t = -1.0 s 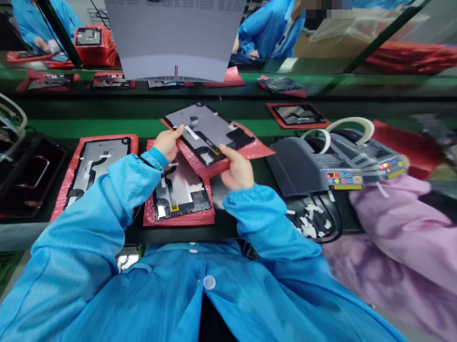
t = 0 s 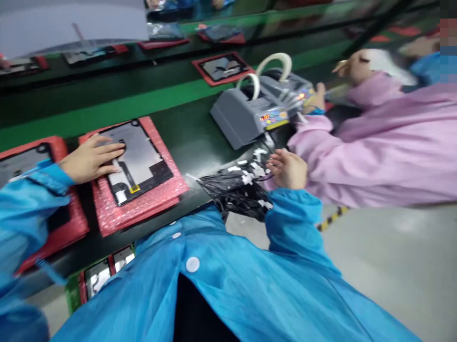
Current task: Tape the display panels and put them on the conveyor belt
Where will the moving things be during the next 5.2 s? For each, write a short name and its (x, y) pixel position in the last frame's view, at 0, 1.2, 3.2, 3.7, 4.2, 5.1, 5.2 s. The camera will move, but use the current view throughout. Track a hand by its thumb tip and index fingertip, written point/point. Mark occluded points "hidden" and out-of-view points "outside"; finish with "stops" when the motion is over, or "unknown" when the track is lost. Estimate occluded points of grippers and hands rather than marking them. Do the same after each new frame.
stack of display panels in pink bubble wrap: (25, 176) (25, 176) (19, 83) outside stops
display panel on pink bubble wrap: (223, 67) (223, 67) (223, 67) hidden hidden hidden (138, 162)
left hand: (120, 167)/(129, 155) (127, 171)/(133, 155) (26, 123)/(24, 125) unknown

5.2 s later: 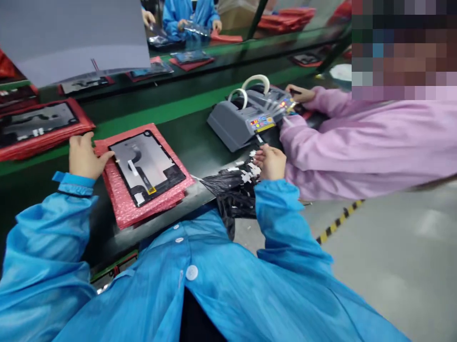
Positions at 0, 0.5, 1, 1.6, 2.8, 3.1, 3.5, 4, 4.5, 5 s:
white tape strip: hidden hidden hidden (225, 129) (140, 154) hidden hidden hidden hidden hidden
white tape strip: hidden hidden hidden hidden hidden (262, 143) (273, 140) (277, 138) (201, 127) (179, 131)
white tape strip: hidden hidden hidden hidden hidden hidden hidden (261, 139) (190, 147) (169, 150)
left hand: (114, 153)/(102, 141) (125, 159)/(129, 159) (132, 162)/(139, 160) (135, 167)/(141, 161) (139, 176)/(143, 160) (146, 163)/(149, 151) (160, 163)/(162, 157) (166, 162)/(168, 156) (189, 144)/(182, 149) (171, 147)/(165, 157)
right hand: (257, 145)/(256, 151) (265, 139)/(257, 148) (268, 143)/(260, 147) (227, 131)/(226, 136) (162, 144)/(172, 143) (261, 145)/(259, 152) (270, 140)/(272, 144) (261, 137)/(275, 139) (188, 146)/(200, 132) (167, 144)/(180, 134)

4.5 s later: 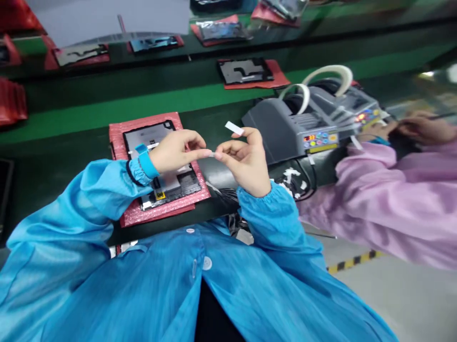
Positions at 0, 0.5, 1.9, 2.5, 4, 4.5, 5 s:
display panel on pink bubble wrap: (161, 161) (161, 161) (161, 161) (161, 161) (79, 175) (66, 179) (66, 179)
display panel on pink bubble wrap: (245, 71) (245, 71) (245, 71) (245, 71) (245, 71) (174, 80) (160, 68)
white tape strip: hidden hidden hidden hidden (78, 157) (67, 169) hidden
white tape strip: (233, 127) (203, 126) (186, 147) (182, 152) (105, 160) (96, 179) hidden
white tape strip: (213, 154) (187, 149) (181, 157) (181, 157) (104, 165) (97, 186) hidden
left hand: (213, 151)/(202, 151) (190, 147)/(180, 156) (182, 144)/(176, 150) (175, 150)/(172, 156) (44, 179)/(33, 182) (31, 180)/(19, 181) (116, 114)/(123, 126)
right hand: (211, 155)/(230, 137) (186, 144)/(204, 132) (180, 154)/(187, 149) (181, 151)/(185, 153) (105, 161)/(105, 163) (195, 72)/(199, 75) (174, 68)/(172, 62)

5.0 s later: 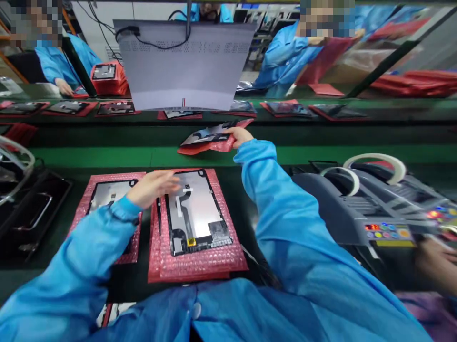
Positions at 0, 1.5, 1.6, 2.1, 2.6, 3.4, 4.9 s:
display panel on pink bubble wrap: (211, 135) (196, 216) stops
white tape strip: hidden (386, 263) (338, 244) (191, 195) (192, 195) (192, 194) hidden
white tape strip: hidden hidden hidden hidden hidden (382, 256) (258, 203)
left hand: (179, 171)/(176, 176) (171, 199)/(175, 199) (175, 207)/(180, 204) (180, 222)/(190, 204) (181, 223)/(191, 204) (186, 205)/(190, 192) (230, 216)/(220, 219)
right hand: (221, 135)/(222, 132) (378, 254)/(378, 270) (340, 246)/(343, 257) (195, 192)/(196, 197) (191, 192)/(192, 195) (378, 251)/(376, 265) (235, 220)/(253, 206)

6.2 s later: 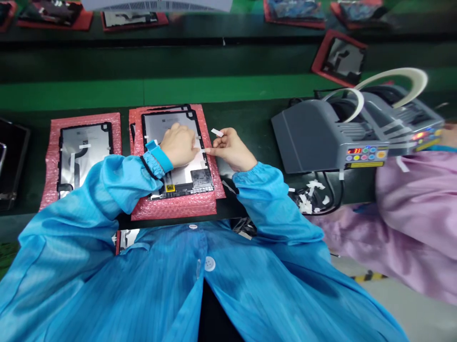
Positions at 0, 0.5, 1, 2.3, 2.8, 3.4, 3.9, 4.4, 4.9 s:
display panel on pink bubble wrap: (176, 155) (176, 155) (176, 155) (159, 150) (82, 166) (87, 153) stops
white tape strip: hidden hidden hidden (153, 126) (80, 147) (82, 145) stops
white tape strip: (217, 133) (205, 139) (201, 144) (188, 129) (111, 155) hidden hidden hidden hidden
white tape strip: (202, 150) (203, 151) (203, 151) (188, 141) (109, 162) hidden hidden hidden hidden
white tape strip: hidden hidden hidden hidden hidden (348, 174) (381, 176) (380, 156) (240, 118)
white tape strip: hidden hidden hidden hidden hidden hidden (348, 172) (319, 163) (216, 143)
left hand: (193, 148)/(191, 147) (201, 137)/(194, 143) (194, 140)/(189, 144) (119, 145)/(122, 152) (53, 160)/(53, 163) (184, 158)/(178, 151) (193, 146)/(185, 141) (235, 155)/(228, 149) (211, 142)/(203, 148)
right hand: (201, 151)/(217, 137) (201, 143)/(206, 144) (202, 144)/(204, 147) (173, 130)/(185, 124) (85, 136)/(106, 133) (355, 169)/(346, 183) (371, 169)/(369, 181) (326, 164)/(363, 165) (221, 143)/(237, 127)

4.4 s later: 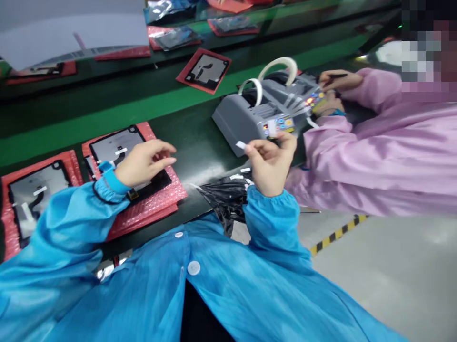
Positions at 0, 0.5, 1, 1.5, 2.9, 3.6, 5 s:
display panel on pink bubble wrap: (129, 161) (129, 161) (129, 161) (129, 161) (129, 161) (133, 166) (52, 207)
white tape strip: (121, 151) (121, 151) hidden hidden hidden (118, 154) (33, 196)
white tape strip: (272, 128) (168, 129) (159, 133) (157, 136) (152, 151) (149, 154) (81, 189)
white tape strip: (242, 145) (160, 153) (156, 154) (156, 155) (155, 156) (151, 158) (81, 194)
left hand: (175, 159)/(173, 155) (157, 153)/(153, 160) (149, 154)/(149, 159) (148, 156)/(149, 163) (146, 150)/(145, 158) (102, 159)/(101, 162) (16, 209)/(17, 213)
right hand: (244, 145)/(269, 138) (159, 152)/(173, 135) (154, 152)/(162, 137) (156, 155)/(160, 140) (153, 150)/(156, 152) (148, 148)/(160, 152) unknown

